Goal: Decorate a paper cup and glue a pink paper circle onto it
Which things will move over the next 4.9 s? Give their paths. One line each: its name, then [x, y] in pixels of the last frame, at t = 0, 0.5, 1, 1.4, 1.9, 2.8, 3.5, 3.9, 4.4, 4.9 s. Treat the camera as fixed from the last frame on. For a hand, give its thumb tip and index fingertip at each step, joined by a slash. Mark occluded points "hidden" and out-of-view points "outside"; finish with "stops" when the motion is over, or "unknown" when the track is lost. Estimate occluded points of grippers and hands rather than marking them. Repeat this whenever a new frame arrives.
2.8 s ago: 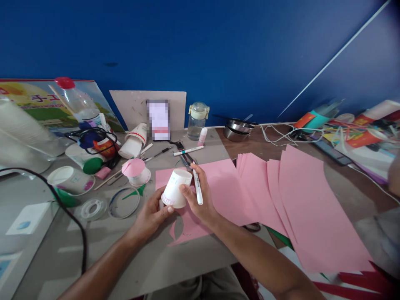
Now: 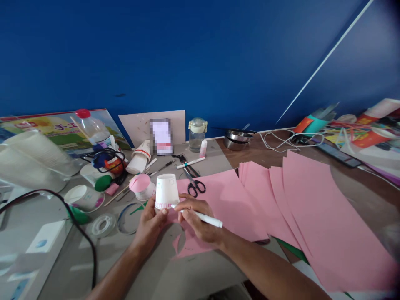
left hand: [168, 206]/[166, 194] [168, 207]/[166, 194] [168, 207]/[166, 194] [168, 207]/[166, 194] [168, 206]/[167, 197] [167, 205]/[168, 201] [168, 206]/[168, 192] [167, 205]/[168, 199] [164, 204]/[166, 203] [164, 204]/[165, 207]

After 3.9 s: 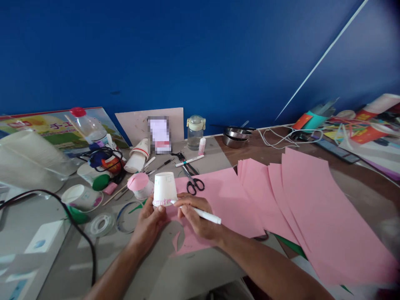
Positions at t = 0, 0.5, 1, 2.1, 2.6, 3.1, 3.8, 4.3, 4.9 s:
white marker with pink tip: [198, 212] [199, 212] [200, 213] [200, 212] [200, 211] [201, 196] [195, 207] [199, 208] [195, 213]
left hand: [165, 203]/[166, 198] [162, 203]/[164, 202] [162, 203]/[163, 205] [162, 202]/[164, 203] [163, 203]/[164, 204] [162, 203]/[165, 208] [160, 204]/[166, 204] stops
right hand: [183, 206]/[174, 211] [184, 207]/[175, 210] [184, 207]/[175, 211] [185, 207]/[175, 211] [186, 205]/[175, 209] [193, 193]/[189, 177] [182, 203]/[179, 187] [191, 209]/[178, 193] [182, 209]/[170, 209]

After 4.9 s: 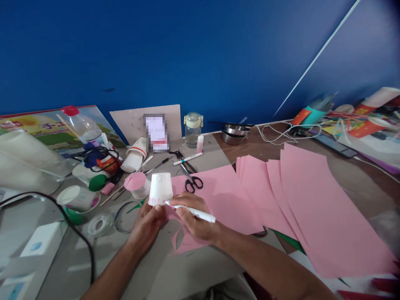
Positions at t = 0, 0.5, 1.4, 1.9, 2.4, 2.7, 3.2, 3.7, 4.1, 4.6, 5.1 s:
white marker with pink tip: [192, 212] [193, 211] [191, 211] [193, 208] [193, 208] [193, 208] [194, 208] [194, 208] [193, 208] [192, 208] [198, 202]
right hand: [179, 208]/[167, 208] [179, 207]/[168, 209] [179, 208]/[168, 207] [181, 205]/[170, 203] [180, 205]/[169, 204] [180, 205]/[169, 203] [182, 203]/[172, 202] [181, 207]/[169, 203] [180, 206]/[169, 204] [180, 206]/[168, 205] [190, 197]/[178, 189]

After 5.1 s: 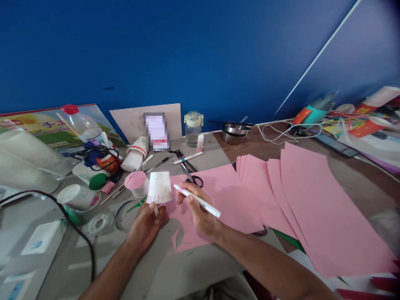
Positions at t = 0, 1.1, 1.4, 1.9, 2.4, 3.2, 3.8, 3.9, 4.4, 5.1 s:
white paper cup: [159, 187] [178, 197] [177, 199] [165, 190] stops
white marker with pink tip: [198, 201] [198, 187] [197, 192] [201, 195] [197, 209] [197, 208] [198, 208] [199, 207] [196, 209] [195, 209]
right hand: [190, 196]/[178, 188] [185, 190]/[189, 174] [181, 193]/[188, 174] [198, 195]/[188, 177] [182, 208]/[174, 207] [182, 206]/[175, 206] [184, 203]/[175, 206] [185, 203]/[176, 205] [182, 204]/[174, 205] [182, 205]/[174, 206]

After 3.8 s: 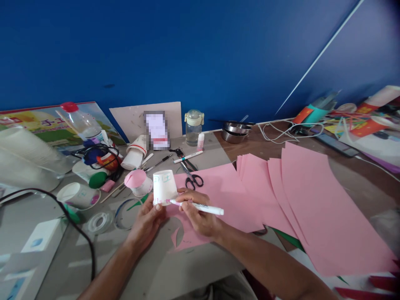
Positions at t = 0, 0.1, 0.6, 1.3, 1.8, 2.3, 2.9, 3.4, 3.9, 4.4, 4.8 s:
left hand: [164, 203]/[165, 204] [164, 203]/[166, 203] [164, 203]/[166, 198] [165, 204]/[167, 190] [166, 204]/[166, 190] [166, 204]/[166, 190] [161, 201]/[164, 201] stops

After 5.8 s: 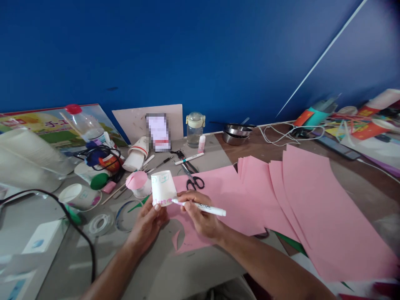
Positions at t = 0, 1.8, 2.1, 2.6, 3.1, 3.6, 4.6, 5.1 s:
white paper cup: [164, 188] [176, 198] [167, 191] [164, 189] stops
white marker with pink tip: [200, 207] [200, 194] [207, 198] [201, 215] [199, 215] [199, 214] [199, 212] [202, 210]
left hand: [162, 203]/[163, 205] [172, 214]/[178, 199] [164, 207]/[169, 201] [161, 204]/[164, 207] [163, 206]/[166, 203] [164, 206]/[166, 199] [164, 206]/[166, 199] [161, 204]/[165, 205]
right hand: [186, 203]/[178, 203] [186, 194]/[191, 174] [205, 196]/[191, 179] [184, 208]/[174, 213] [183, 209]/[174, 215] [182, 210]/[174, 216] [183, 206]/[175, 211] [186, 203]/[177, 208]

